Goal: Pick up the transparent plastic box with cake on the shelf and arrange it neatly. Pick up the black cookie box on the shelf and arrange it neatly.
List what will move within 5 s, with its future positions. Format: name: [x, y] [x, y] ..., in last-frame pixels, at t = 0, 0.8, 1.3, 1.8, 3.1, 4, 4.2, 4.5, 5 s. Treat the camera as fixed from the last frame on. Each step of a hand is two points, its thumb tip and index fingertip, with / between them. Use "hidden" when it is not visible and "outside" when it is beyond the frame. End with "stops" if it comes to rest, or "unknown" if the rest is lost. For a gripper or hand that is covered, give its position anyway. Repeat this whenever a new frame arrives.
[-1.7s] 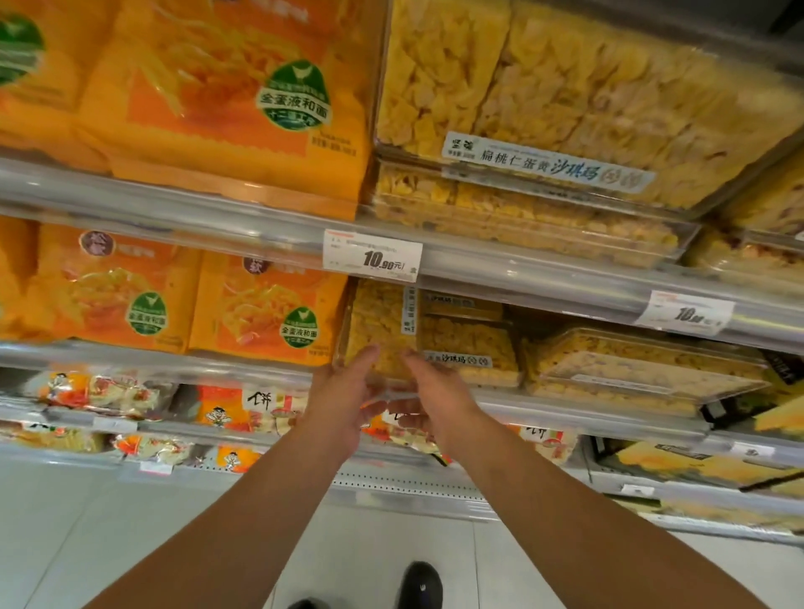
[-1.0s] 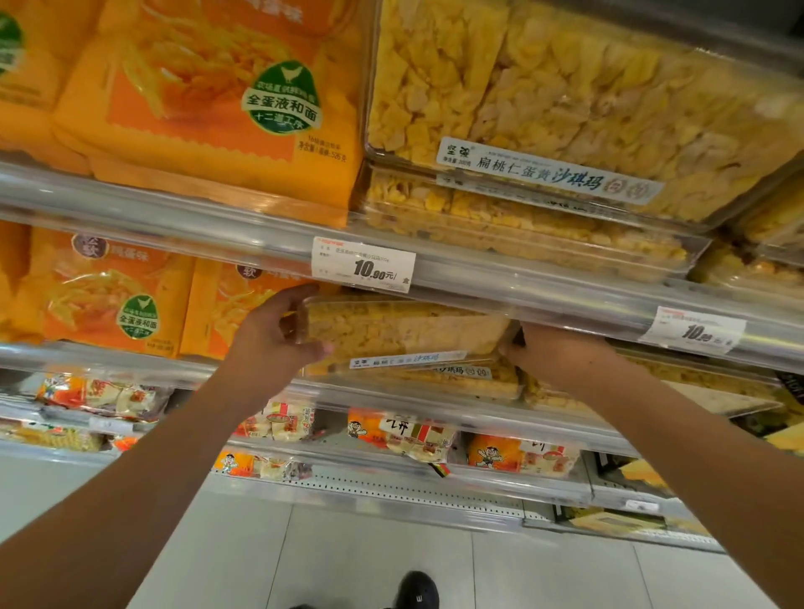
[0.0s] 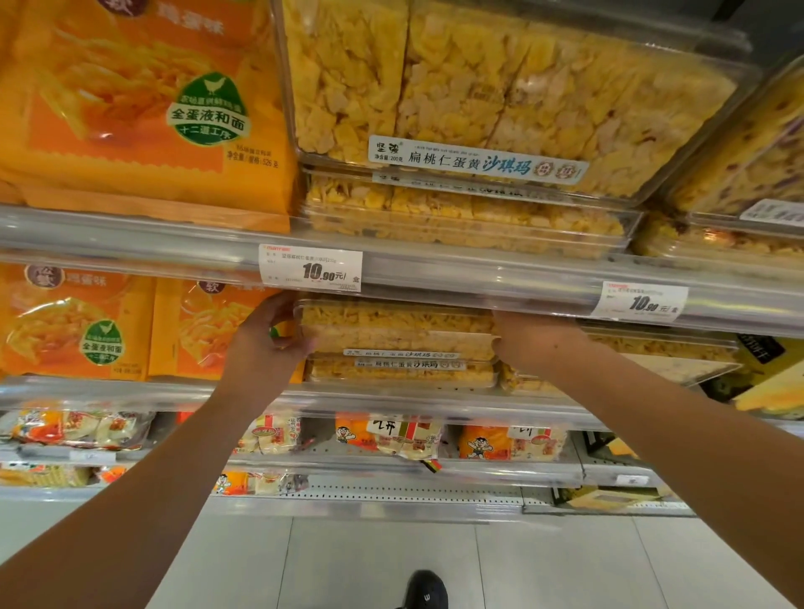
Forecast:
left hand: [314, 340]/[304, 302] [318, 347]/[306, 299] [324, 372]/[324, 357] [686, 509]/[711, 527] outside outside outside unknown
right hand: [500, 337]/[498, 328] [500, 338]/[497, 320] [528, 421]/[536, 351] outside outside outside outside outside unknown

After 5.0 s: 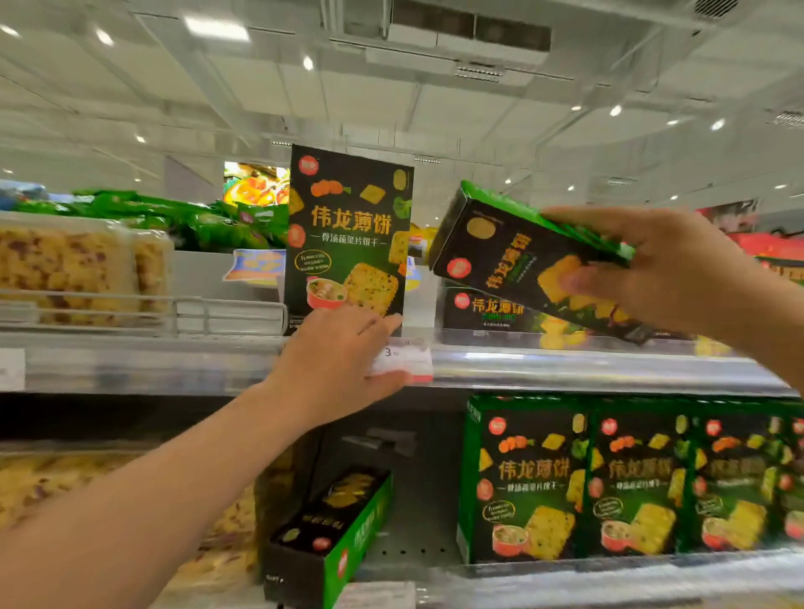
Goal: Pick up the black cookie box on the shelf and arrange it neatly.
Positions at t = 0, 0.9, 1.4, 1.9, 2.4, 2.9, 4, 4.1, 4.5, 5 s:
long black cookie box: [540, 266] [526, 209] stops
long black cookie box: [330, 534] [330, 534] [330, 534] [326, 538] [310, 549] [309, 519] [536, 152] stops
left hand: [407, 376]/[393, 318] [411, 373]/[391, 325] [324, 340]/[305, 300] [309, 358]/[287, 317] [306, 354]/[288, 321] [306, 355]/[298, 308] [433, 334]/[405, 340] [433, 336]/[407, 339] [432, 337]/[411, 338] [432, 335]/[414, 333]
right hand: [556, 281]/[534, 204] [529, 210]/[500, 178] [418, 454]/[376, 425] [345, 590]/[336, 510] [312, 597]/[323, 518] [299, 578]/[298, 462] [513, 122]/[500, 138] [509, 126]/[500, 144] [507, 120]/[514, 141] [501, 137]/[496, 146]

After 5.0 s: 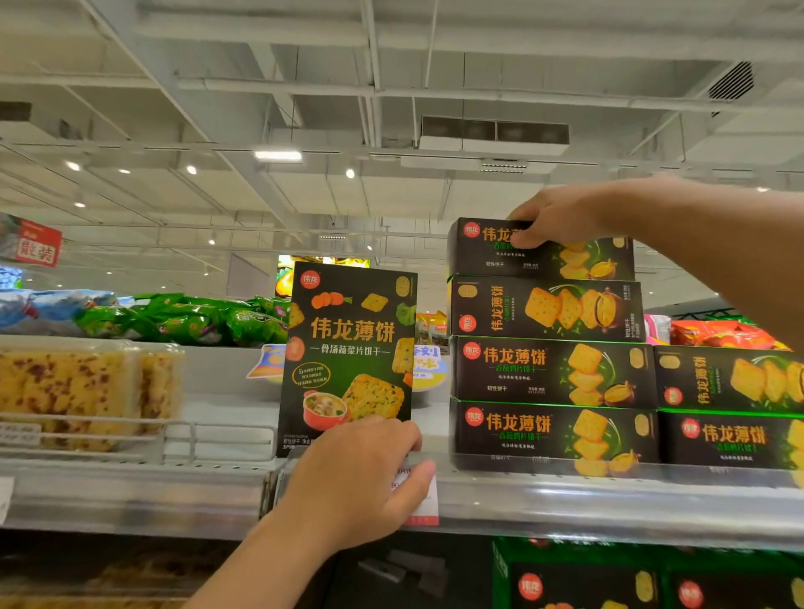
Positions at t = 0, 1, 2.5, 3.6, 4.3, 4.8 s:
tall black and green cookie box: [348, 358] [344, 355] outside outside outside outside
left hand: [436, 465]/[420, 457] [276, 452]/[269, 424] [280, 434]/[266, 432] [332, 483]/[326, 442] [362, 423]/[314, 449] [355, 392]/[318, 433]
right hand: [507, 238]/[505, 246] [330, 317]/[337, 268] outside/[399, 572] [415, 601]/[395, 503] [511, 367]/[499, 344] [499, 257]/[506, 213]

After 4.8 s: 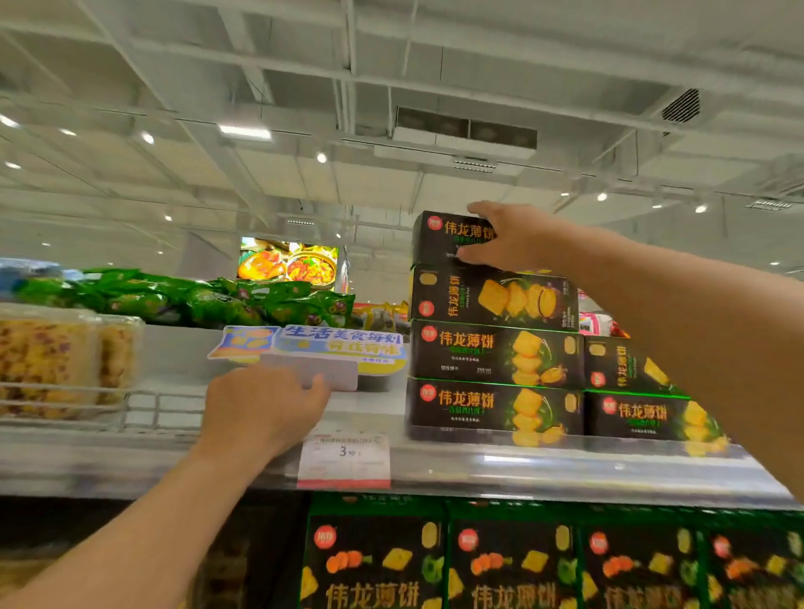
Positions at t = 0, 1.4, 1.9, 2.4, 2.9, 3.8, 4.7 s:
long black cookie box: [495, 299] [495, 299] [495, 299] [495, 299] [495, 299] [484, 286] [341, 339]
long black cookie box: [487, 242] [265, 277] [338, 404] [331, 394] [336, 399] stops
left hand: [319, 369]/[282, 406] [165, 414]/[179, 393] [177, 417]/[187, 403] [253, 376]/[257, 352] [278, 387]/[267, 350] [351, 406]/[349, 371] [233, 416]/[227, 351]
right hand: [458, 250]/[467, 211] [214, 285]/[222, 231] [274, 406]/[281, 354] [283, 401]/[291, 359] [358, 287]/[352, 260] [456, 293]/[451, 260] [282, 346]/[290, 315]

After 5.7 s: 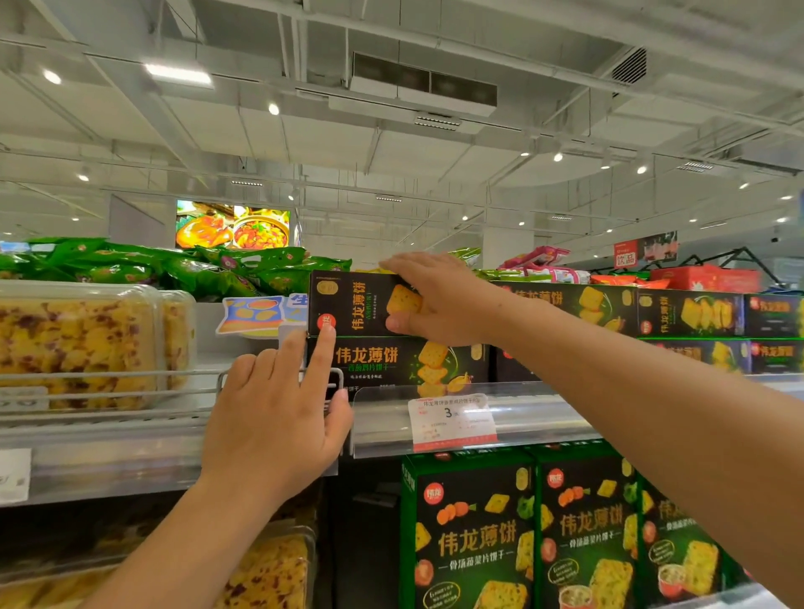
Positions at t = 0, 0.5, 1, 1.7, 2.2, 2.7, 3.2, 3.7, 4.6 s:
long black cookie box: [396, 305] [358, 294] [358, 294] hidden hidden hidden hidden hidden hidden
left hand: [336, 391]/[316, 332] [466, 452]/[456, 395] [627, 453]/[589, 402] outside outside outside outside outside outside/[760, 367]
right hand: [385, 317]/[379, 260] [645, 409]/[628, 372] [696, 442]/[675, 389] outside outside outside outside outside outside

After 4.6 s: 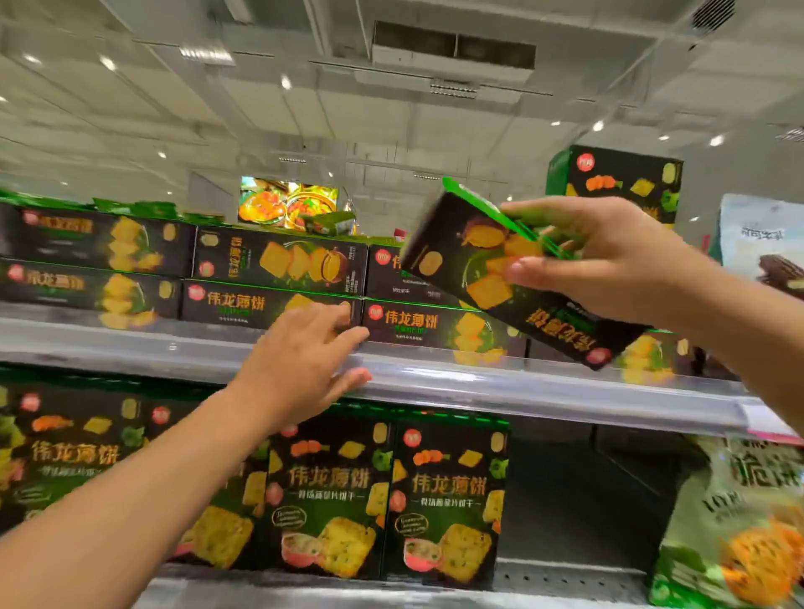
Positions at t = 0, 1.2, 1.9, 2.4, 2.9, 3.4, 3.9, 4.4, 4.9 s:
long black cookie box: [521, 279] [455, 227] [449, 227] stops
tall black and green cookie box: [618, 201] [618, 201] [618, 201] [618, 201] [600, 242] [616, 240] [669, 247] [644, 481] [580, 515]
left hand: [365, 370]/[352, 333] [363, 371]/[361, 338] [363, 371]/[361, 339] [509, 364]/[501, 356] [518, 367]/[513, 351] [517, 369]/[513, 351] [523, 373]/[506, 383] [513, 368]/[496, 370] [511, 368]/[493, 367]
right hand: [505, 269]/[486, 216] [419, 215]/[430, 218] [474, 244]/[451, 211] [626, 247]/[602, 215] [603, 186]/[608, 152] [613, 196]/[632, 146] [682, 205]/[700, 117] [665, 502]/[677, 377] [581, 500]/[588, 442]

